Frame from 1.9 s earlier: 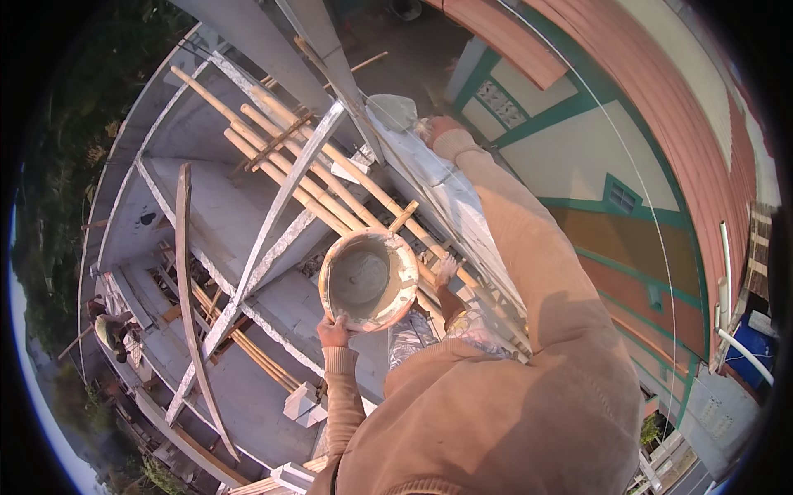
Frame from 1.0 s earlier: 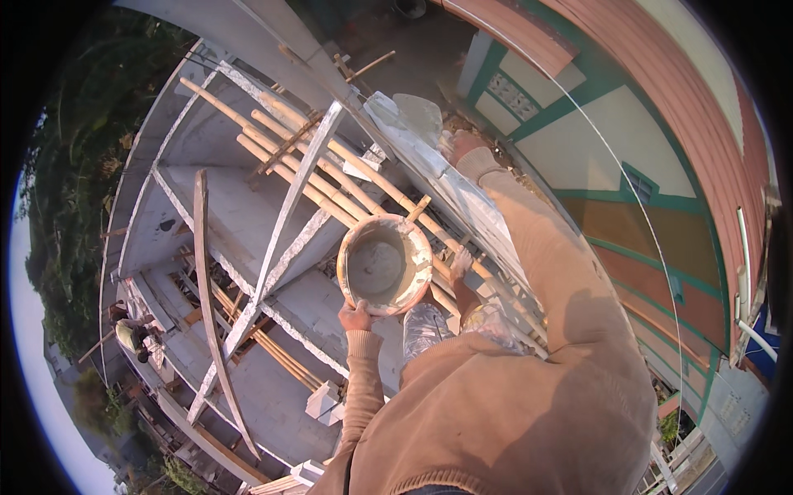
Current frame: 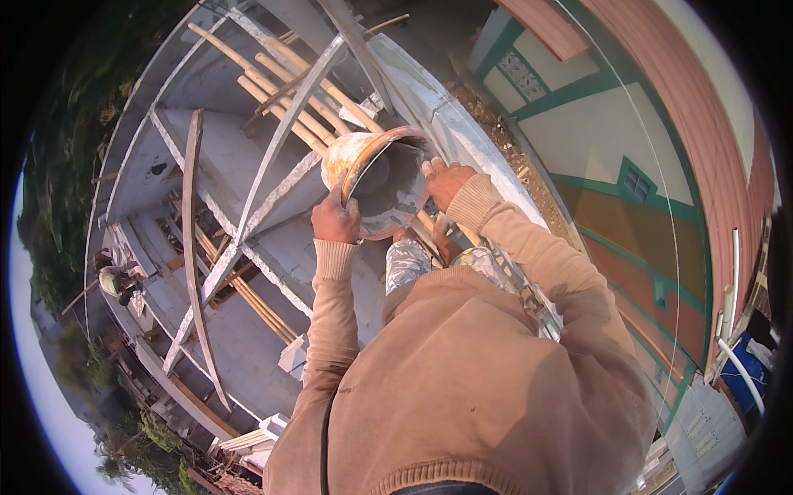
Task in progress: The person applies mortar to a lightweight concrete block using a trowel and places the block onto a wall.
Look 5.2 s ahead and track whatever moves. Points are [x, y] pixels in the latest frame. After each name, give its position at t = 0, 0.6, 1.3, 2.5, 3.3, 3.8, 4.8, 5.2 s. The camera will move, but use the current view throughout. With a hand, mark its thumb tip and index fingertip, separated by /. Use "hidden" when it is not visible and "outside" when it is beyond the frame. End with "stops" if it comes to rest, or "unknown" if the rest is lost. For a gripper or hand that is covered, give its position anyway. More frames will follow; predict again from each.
orange mortar bucket: [378, 179] [393, 178] [383, 190] [373, 222] [398, 205] [396, 220] [401, 206] [400, 198]
masonry trowel: [411, 188] [397, 196] [484, 101] [424, 85] [473, 127] [428, 211] [420, 207] [487, 157]
left hand: [352, 199]/[345, 181] [345, 213]/[347, 198] [352, 229]/[351, 219] [352, 262]/[350, 252] [371, 243]/[372, 235] [363, 243]/[358, 232] [361, 241]/[363, 228] [363, 232]/[362, 220]
right hand: [438, 186]/[438, 178] [458, 214]/[453, 203] [529, 144]/[521, 140] [445, 115]/[454, 111] [495, 159]/[503, 153] [473, 239]/[477, 227] [470, 243]/[470, 238] [528, 213]/[522, 213]

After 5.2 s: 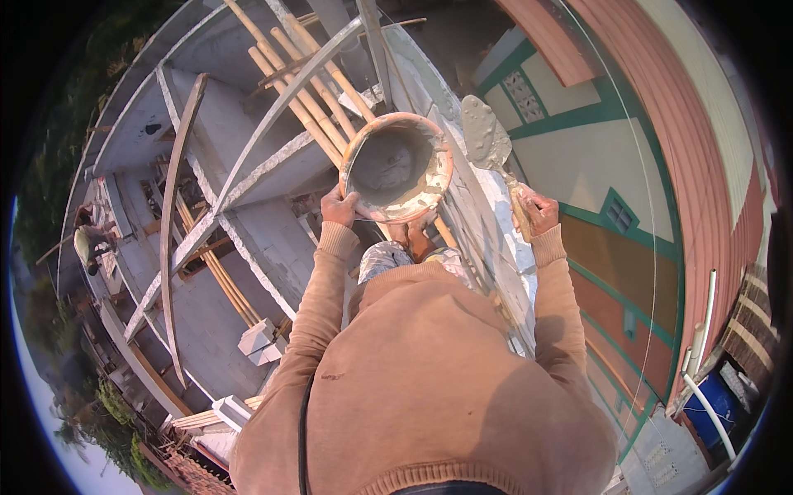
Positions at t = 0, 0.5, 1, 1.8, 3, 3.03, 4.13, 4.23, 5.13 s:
orange mortar bucket: [396, 167] [361, 193] [354, 198] [373, 194] [411, 194] [413, 193] [403, 196] [406, 192] [417, 183]
masonry trowel: [487, 139] [491, 152] [461, 98] [482, 146] [508, 145] [508, 147] [399, 206] [404, 205] [517, 164]
left hand: [354, 194]/[355, 182] [331, 225]/[331, 214] [325, 229]/[324, 219] [340, 223]/[341, 214] [375, 216]/[376, 204] [376, 215]/[377, 203] [351, 205]/[353, 189] [353, 205]/[356, 191] [376, 207]/[380, 193]
right hand: [519, 194]/[512, 196] [510, 181]/[513, 179] [476, 124]/[483, 121] [493, 177]/[499, 178] [521, 182]/[526, 182] [524, 180]/[528, 181] [444, 230]/[443, 225] [453, 235]/[452, 227] [545, 221]/[539, 216]

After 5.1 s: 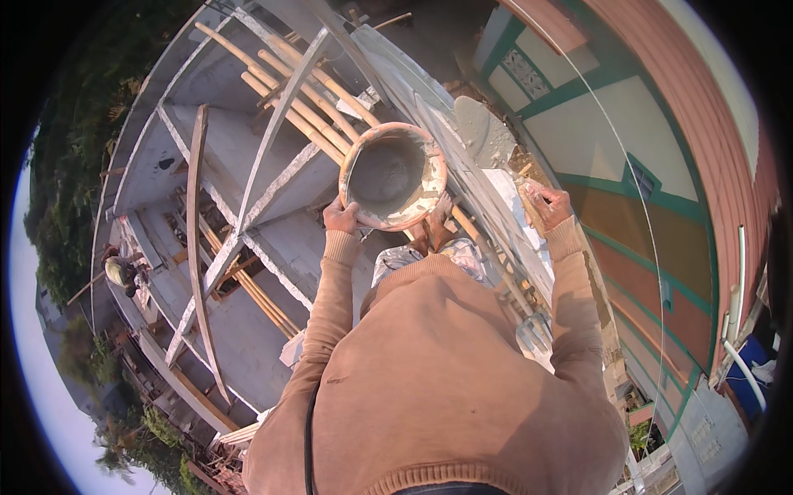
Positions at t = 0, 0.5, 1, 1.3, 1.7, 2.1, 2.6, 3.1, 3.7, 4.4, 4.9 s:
orange mortar bucket: [393, 176] [374, 198] [360, 205] [350, 205] [327, 196] [320, 190] [329, 188] [349, 189] [361, 198] [393, 179] [402, 178]
masonry trowel: [487, 137] [491, 137] [458, 103] [423, 74] [372, 40] [353, 30] [374, 36] [407, 65] [413, 66] [486, 136] [500, 126]
left hand: [356, 206]/[359, 192] [345, 227]/[346, 221] [336, 239]/[335, 229] [328, 240]/[328, 230] [309, 230]/[308, 222] [299, 222]/[299, 217] [308, 222]/[309, 215] [329, 223]/[329, 215] [342, 233]/[341, 224] [369, 210]/[369, 202] [370, 210]/[369, 199]
right hand: [526, 191]/[522, 187] [512, 162]/[519, 159] [479, 128]/[487, 124] [443, 95]/[456, 92] [390, 52]/[404, 53] [369, 40]/[381, 39] [390, 53]/[406, 53] [422, 85]/[434, 85] [430, 90]/[440, 91] [504, 169]/[510, 167] [513, 169]/[521, 160]

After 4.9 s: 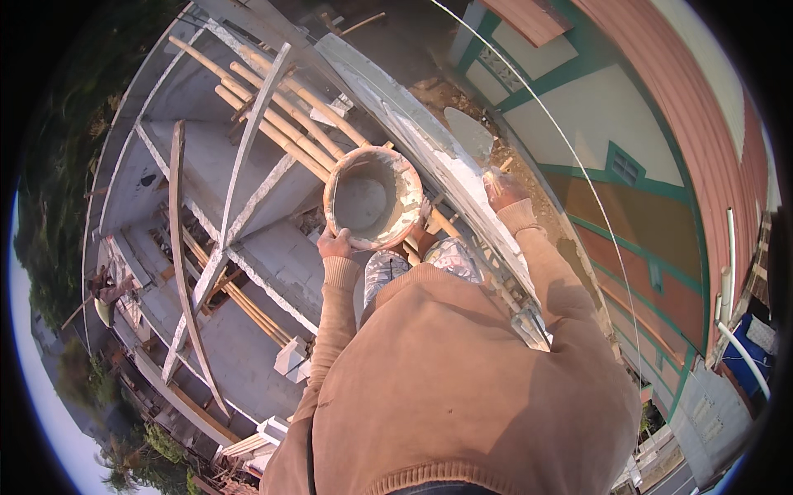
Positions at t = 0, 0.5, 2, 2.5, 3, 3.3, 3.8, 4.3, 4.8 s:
orange mortar bucket: [373, 198] [354, 210] [366, 192] [349, 204] [352, 199] [361, 195] [363, 196] [351, 206] [317, 235]
masonry trowel: [471, 137] [396, 215] [485, 169] [470, 158] [476, 154] [468, 158] [469, 150] [438, 121] [432, 108]
left hand: [342, 234]/[341, 221] [330, 234]/[326, 214] [337, 224]/[337, 213] [328, 240]/[326, 228] [329, 233]/[327, 221] [335, 235]/[334, 222] [338, 234]/[337, 224] [329, 242]/[328, 231] [312, 266]/[311, 255]
right hand: [486, 183]/[494, 172] [416, 228]/[420, 218] [505, 206]/[513, 199] [482, 199]/[491, 189] [488, 200]/[497, 193] [487, 200]/[492, 191] [489, 195]/[495, 185] [445, 159]/[457, 154] [415, 157]/[431, 147]

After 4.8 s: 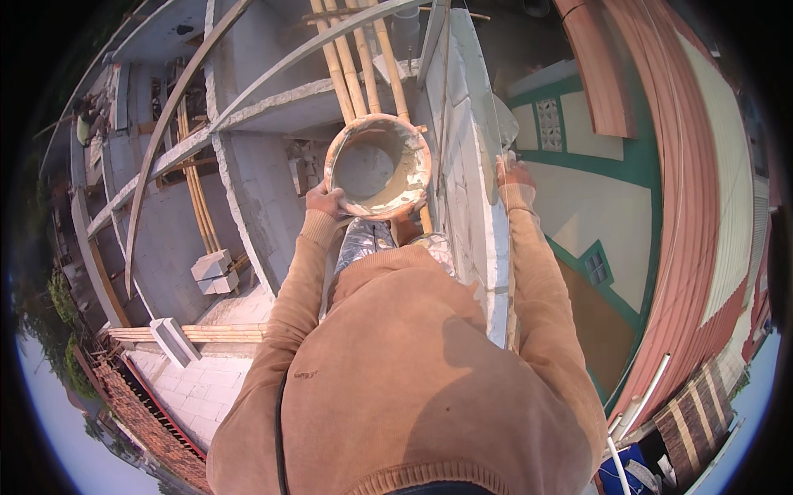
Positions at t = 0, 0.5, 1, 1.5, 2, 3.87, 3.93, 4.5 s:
orange mortar bucket: [378, 166] [368, 151] [354, 140] [368, 139] [358, 122] [364, 148] stops
masonry trowel: [504, 124] [506, 111] [531, 84] [394, 162] [383, 135] [383, 135] [383, 135] hidden
left hand: [342, 191]/[345, 181] [329, 176]/[332, 163] [315, 159]/[316, 148] [333, 140]/[335, 134] [339, 129]/[341, 126] [365, 363]/[362, 366] [371, 369]/[370, 371] [405, 415]/[402, 416]
right hand: [498, 158]/[510, 159] [489, 137]/[502, 139] [485, 113]/[498, 109] [388, 144]/[398, 144] [392, 140]/[402, 139] [357, 199]/[346, 195] [354, 202]/[342, 200] [342, 309]/[337, 302]

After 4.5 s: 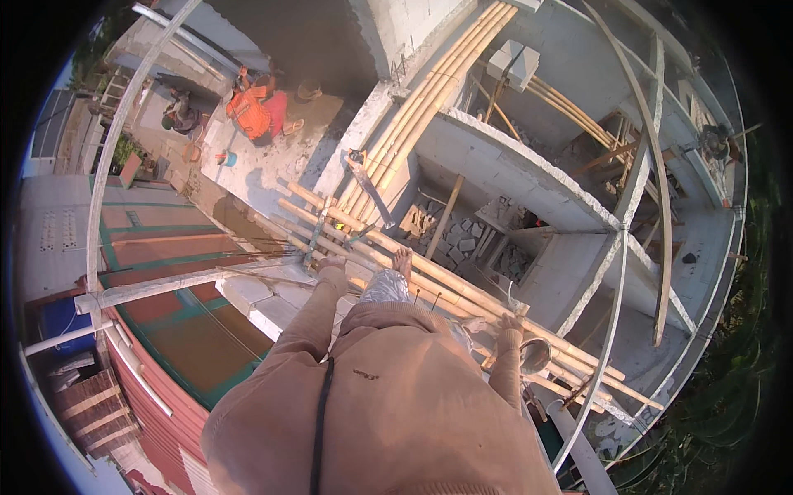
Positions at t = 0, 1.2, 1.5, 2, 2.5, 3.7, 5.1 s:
left hand: [340, 288]/[337, 277] [324, 94]/[321, 97] [337, 16]/[333, 18] [416, 2]/[414, 8] outside outside outside
right hand: [498, 322]/[502, 316] [435, 149]/[441, 153] [433, 81]/[434, 86] [466, 27]/[468, 31] [466, 34]/[473, 39] outside outside

